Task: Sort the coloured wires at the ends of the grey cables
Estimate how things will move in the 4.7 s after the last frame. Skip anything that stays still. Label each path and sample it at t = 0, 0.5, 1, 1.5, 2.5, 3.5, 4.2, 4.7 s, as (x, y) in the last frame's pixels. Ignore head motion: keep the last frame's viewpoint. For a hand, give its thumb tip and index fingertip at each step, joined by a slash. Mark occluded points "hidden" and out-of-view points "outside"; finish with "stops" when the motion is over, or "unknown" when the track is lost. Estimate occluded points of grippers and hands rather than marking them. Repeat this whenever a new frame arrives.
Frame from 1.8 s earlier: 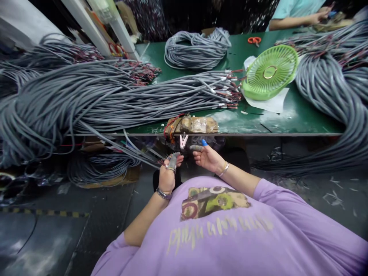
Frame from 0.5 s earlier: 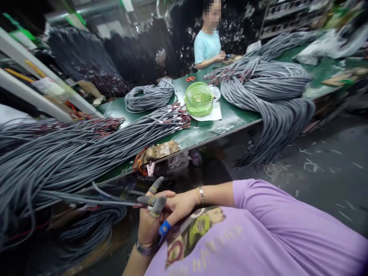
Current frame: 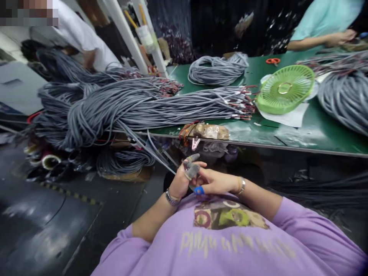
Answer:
grey cables with coloured wire ends: (162, 163) (164, 170) (162, 171) (161, 168) (163, 163) (162, 158) (165, 157) (165, 157)
left hand: (198, 166)/(199, 158) (199, 175)/(197, 164) (208, 176)/(204, 177) (198, 165)/(199, 173) (197, 166)/(197, 174) (192, 158)/(193, 163) (195, 160)/(195, 169) (193, 160)/(194, 168)
right hand: (196, 194)/(184, 173) (189, 171)/(191, 167) (199, 166)/(202, 167) (197, 162)/(201, 165) (192, 162)/(194, 160) (194, 154)/(197, 157) (194, 151)/(197, 158) (194, 156)/(197, 158)

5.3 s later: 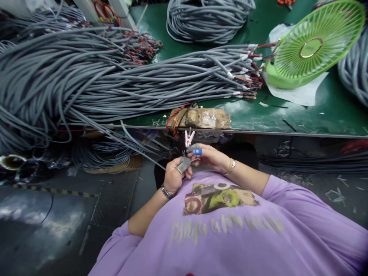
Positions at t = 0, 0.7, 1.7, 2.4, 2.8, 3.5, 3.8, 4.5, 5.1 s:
left hand: (190, 160)/(190, 169) (198, 166)/(195, 173) (192, 159)/(192, 164) (191, 155)/(194, 160) (192, 157)/(193, 162) (190, 156)/(190, 161) (191, 155)/(190, 160) (192, 158)/(191, 164) (190, 155)/(191, 161)
right hand: (192, 153)/(190, 151) (187, 161)/(189, 154) (193, 128)/(187, 140) (191, 126)/(185, 138) (195, 124)/(185, 138) (193, 129)/(193, 140) (191, 124)/(185, 136) (190, 127)/(185, 139) (192, 123)/(184, 135)

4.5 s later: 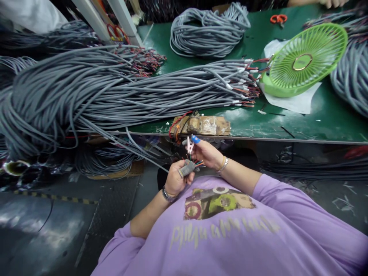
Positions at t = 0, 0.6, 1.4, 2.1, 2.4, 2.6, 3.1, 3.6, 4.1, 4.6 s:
left hand: (194, 164)/(193, 170) (192, 160)/(192, 166) (189, 160)/(191, 163) (190, 162)/(191, 166) (188, 161)/(189, 165) (188, 159)/(190, 163) (188, 159)/(189, 163) (188, 160)/(189, 164) (191, 163)/(193, 169) (202, 168)/(201, 178)
right hand: (192, 134)/(187, 145) (193, 130)/(186, 141) (196, 134)/(190, 146) (198, 130)/(187, 143) (193, 137)/(189, 144) (196, 133)/(188, 144) (192, 132)/(186, 142) (194, 131)/(187, 142) (196, 144)/(192, 155) (191, 165)/(193, 166)

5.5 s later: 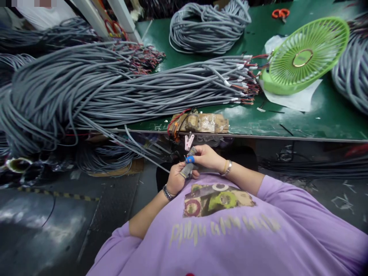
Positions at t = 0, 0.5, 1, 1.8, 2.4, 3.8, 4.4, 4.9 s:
left hand: (193, 164)/(197, 173) (184, 159)/(188, 163) (185, 162)/(189, 168) (184, 161)/(189, 167) (183, 160)/(189, 165) (189, 161)/(194, 166) (187, 156)/(194, 163) (189, 157)/(195, 164)
right hand: (187, 161)/(191, 160) (187, 158)/(192, 158) (181, 159)/(187, 159) (183, 158)/(187, 158) (194, 135)/(191, 145) (193, 130)/(185, 142) (190, 132)/(185, 140) (194, 130)/(185, 141)

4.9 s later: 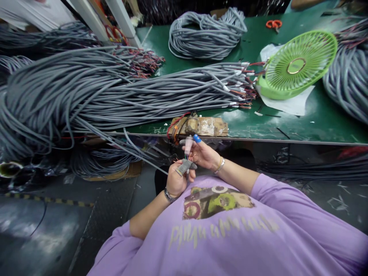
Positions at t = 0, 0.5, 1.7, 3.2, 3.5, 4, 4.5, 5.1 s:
left hand: (189, 161)/(195, 167) (186, 160)/(192, 166) (186, 163)/(191, 167) (184, 163)/(188, 165) (186, 161)/(188, 164) (183, 165)/(186, 166) (184, 165)/(186, 163) (184, 166)/(186, 162)
right hand: (194, 133)/(185, 144) (192, 137)/(190, 147) (194, 159)/(190, 158) (191, 134)/(186, 147) (190, 133)/(186, 143) (196, 134)/(186, 146) (192, 140)/(195, 149) (190, 134)/(185, 142)

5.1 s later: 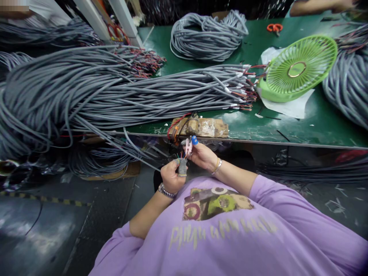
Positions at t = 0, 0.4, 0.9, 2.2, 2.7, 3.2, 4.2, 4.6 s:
left hand: (184, 167)/(186, 163) (183, 168)/(186, 166) (186, 170)/(189, 170) (190, 162)/(194, 172) (186, 161)/(192, 167) (189, 162)/(194, 169) (186, 162)/(191, 167) (187, 163)/(191, 168)
right hand: (190, 135)/(186, 143) (195, 134)/(186, 146) (191, 161)/(193, 160) (190, 161)/(193, 161) (191, 141)/(190, 150) (193, 133)/(186, 144) (192, 133)/(187, 143) (199, 133)/(187, 145)

